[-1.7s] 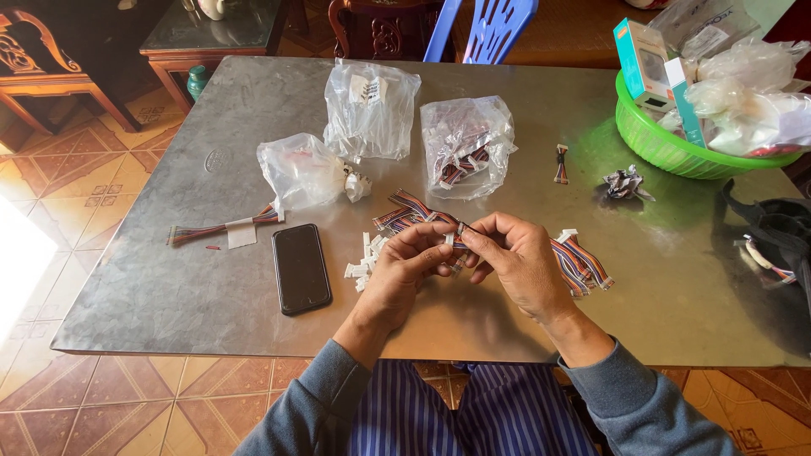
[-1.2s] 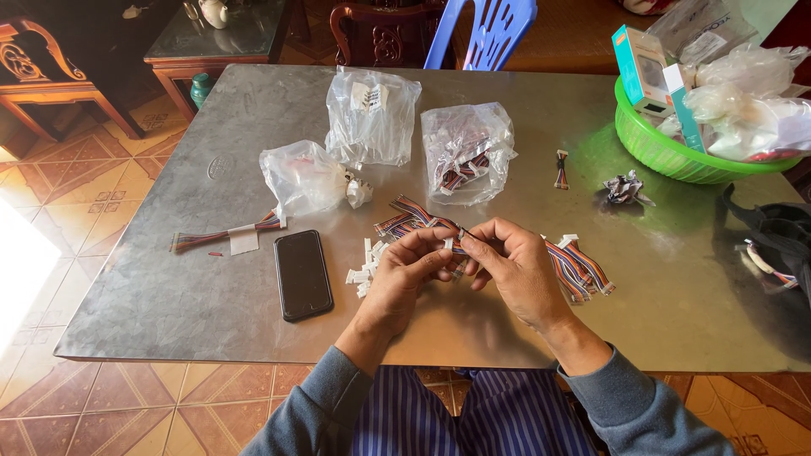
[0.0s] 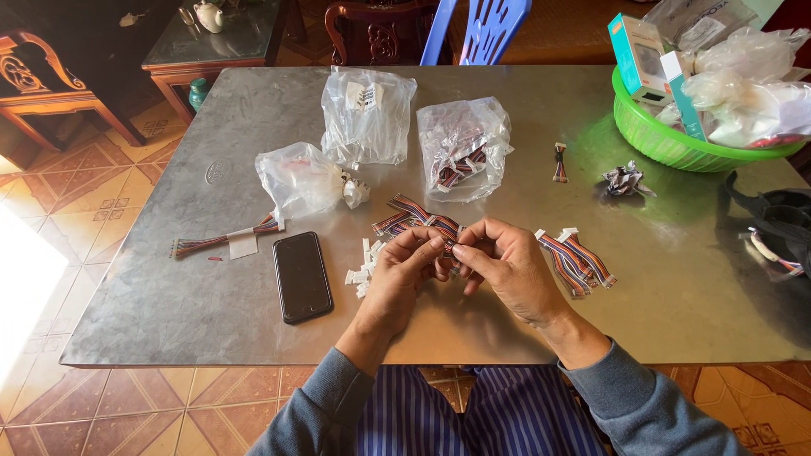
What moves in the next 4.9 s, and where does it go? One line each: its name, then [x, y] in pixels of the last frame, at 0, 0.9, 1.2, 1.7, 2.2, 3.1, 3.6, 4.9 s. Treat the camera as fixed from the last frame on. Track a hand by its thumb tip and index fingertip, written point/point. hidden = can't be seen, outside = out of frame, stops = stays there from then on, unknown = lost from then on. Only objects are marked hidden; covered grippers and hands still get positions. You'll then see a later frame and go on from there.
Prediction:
right hand: [455, 249]/[456, 250] [470, 245]/[473, 248] [472, 246]/[474, 249] [473, 246]/[476, 251] [472, 245]/[475, 249] [469, 242]/[471, 248] [467, 239]/[470, 245] [467, 241]/[467, 242]

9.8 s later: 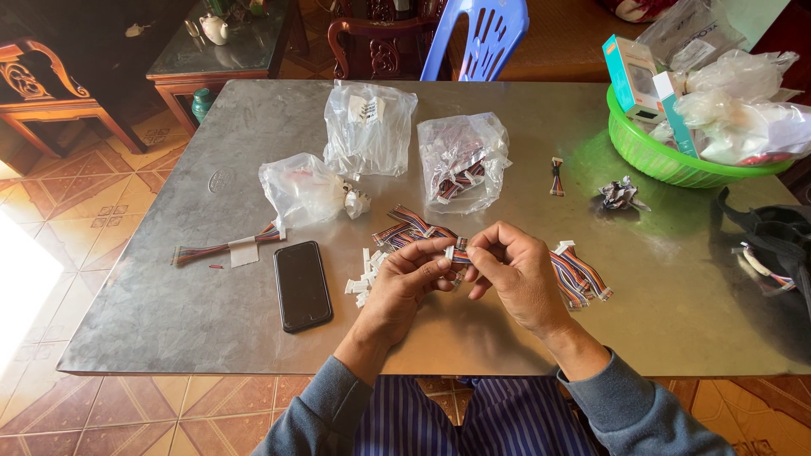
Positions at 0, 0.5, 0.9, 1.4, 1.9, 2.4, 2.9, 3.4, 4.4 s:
multicolored ribbon cable with white connector: [463, 257] [463, 257] [462, 256] [462, 256] [462, 257] [462, 257] [456, 256] [452, 255] [483, 263]
left hand: [448, 261]/[452, 239] [449, 262]/[453, 240] [449, 262]/[453, 241] [448, 261]/[452, 241] [449, 262]/[452, 242] [449, 260]/[454, 240] [445, 259]/[447, 240] [439, 249]/[448, 249] [414, 234]/[431, 240]
right hand: [471, 252]/[471, 257] [468, 251]/[469, 258] [469, 252]/[469, 255] [467, 250]/[468, 258] [469, 246]/[468, 257] [466, 249]/[465, 261] [468, 264]/[463, 268] [460, 262]/[457, 268] [475, 254]/[476, 262]

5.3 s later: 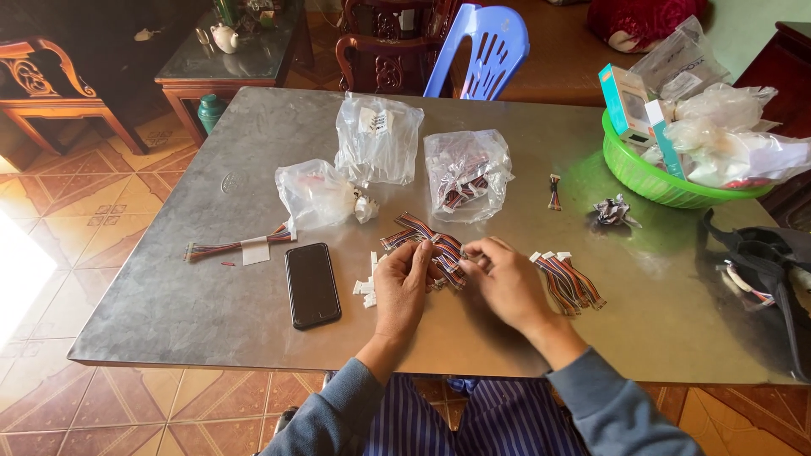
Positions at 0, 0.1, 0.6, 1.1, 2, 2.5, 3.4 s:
multicolored ribbon cable: hidden [449, 260] [446, 251] [452, 244] [462, 231] stops
left hand: [427, 242]/[440, 253] [432, 244]/[444, 257] [459, 285]/[455, 295] [398, 354]/[355, 295] [394, 349]/[354, 290] [392, 350]/[353, 290] [441, 270]/[437, 234]
right hand: [464, 268]/[462, 255] [454, 263]/[458, 247] [456, 260]/[449, 251] [461, 255]/[457, 247] [463, 252]/[461, 250] [462, 254]/[460, 253] [453, 255]/[457, 257]

